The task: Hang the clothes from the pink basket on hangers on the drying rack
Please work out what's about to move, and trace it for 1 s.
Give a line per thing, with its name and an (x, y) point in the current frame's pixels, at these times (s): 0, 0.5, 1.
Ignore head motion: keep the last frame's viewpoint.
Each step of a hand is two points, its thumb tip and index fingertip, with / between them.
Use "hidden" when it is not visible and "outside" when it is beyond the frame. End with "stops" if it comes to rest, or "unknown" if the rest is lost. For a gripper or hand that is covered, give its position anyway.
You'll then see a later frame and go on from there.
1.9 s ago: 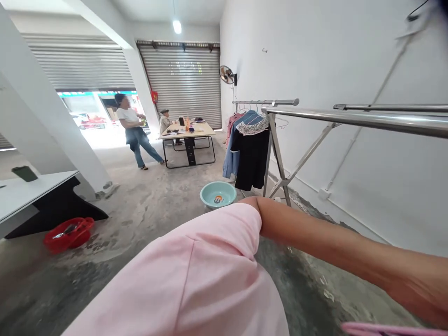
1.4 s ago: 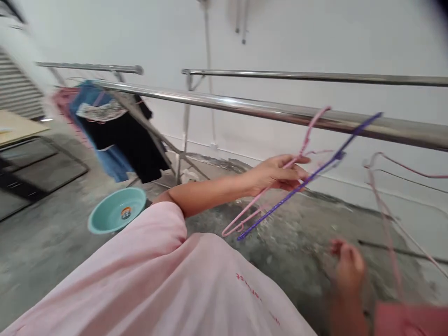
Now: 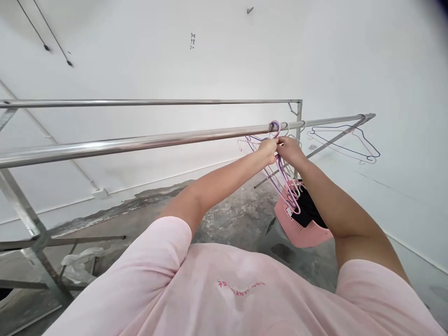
bunch of pink and purple hangers: (279, 170) (299, 167) (313, 175)
right hand: (272, 146)/(273, 147) (290, 144)/(297, 140) (304, 141)/(310, 147)

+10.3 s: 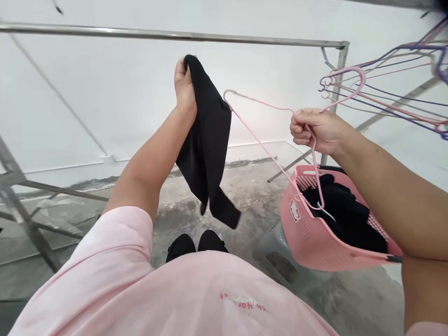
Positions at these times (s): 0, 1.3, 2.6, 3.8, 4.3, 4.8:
pink hanger: (290, 135) (208, 184) (202, 137) (207, 164) (198, 171) (197, 170)
black jacket with gold buttons: (206, 140) (131, 172) (186, 159) (218, 190) (198, 206) (211, 198)
left hand: (196, 60)/(211, 78) (108, 118)/(118, 125) (163, 147)/(170, 146) (143, 165)/(138, 172) (154, 161)/(166, 164) (175, 173)/(175, 172)
right hand: (289, 117)/(301, 123) (196, 172)/(203, 167) (178, 121)/(189, 129) (200, 133)/(202, 138) (181, 150)/(189, 151) (165, 146)/(172, 145)

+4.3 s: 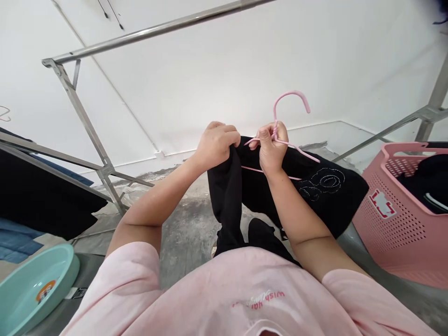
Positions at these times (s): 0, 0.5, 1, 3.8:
pink hanger: (277, 152) (266, 154) (239, 148) (112, 137)
black jacket with gold buttons: (280, 191) (288, 184) (245, 184) (154, 202)
left hand: (224, 145)/(234, 148) (236, 159)/(236, 158) (219, 146)/(220, 148) (59, 142)/(71, 142)
right hand: (262, 128)/(260, 132) (241, 126)/(239, 128) unknown

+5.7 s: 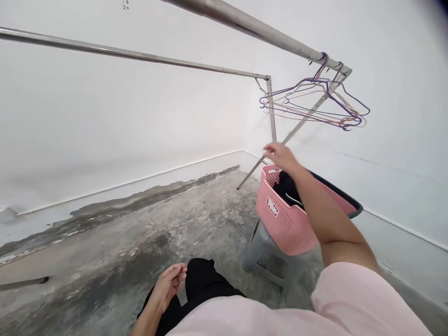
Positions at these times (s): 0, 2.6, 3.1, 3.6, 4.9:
purple hanger: hidden (180, 184) (185, 221) (186, 237) (204, 254)
navy garment: (288, 188) (288, 188) hidden hidden (262, 206)
left hand: (183, 263)/(181, 264) (214, 162)/(215, 164) (188, 198)/(188, 206) (191, 207)/(193, 217) (209, 232)/(197, 244)

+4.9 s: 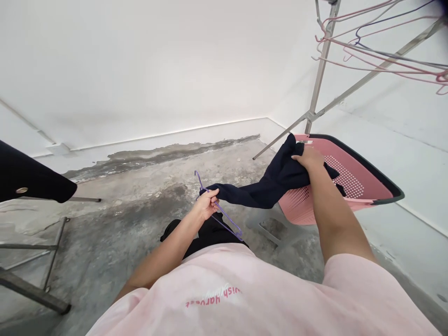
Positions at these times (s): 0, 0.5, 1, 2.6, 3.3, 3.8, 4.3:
purple hanger: (216, 205) (218, 213) (225, 215) (283, 164) (211, 132) (269, 146) (284, 150)
navy garment: (280, 175) (277, 176) (280, 175) (270, 174) (262, 168) (257, 165) (265, 174)
left hand: (223, 189)/(210, 196) (225, 196)/(213, 203) (228, 201)/(220, 206) (226, 204)/(222, 204) unknown
right hand: (293, 157)/(301, 152) (292, 151)/(293, 154) (234, 200)/(234, 200) (300, 189)/(291, 189) (267, 160)/(245, 163) (279, 149)/(271, 150) (274, 169)/(277, 160)

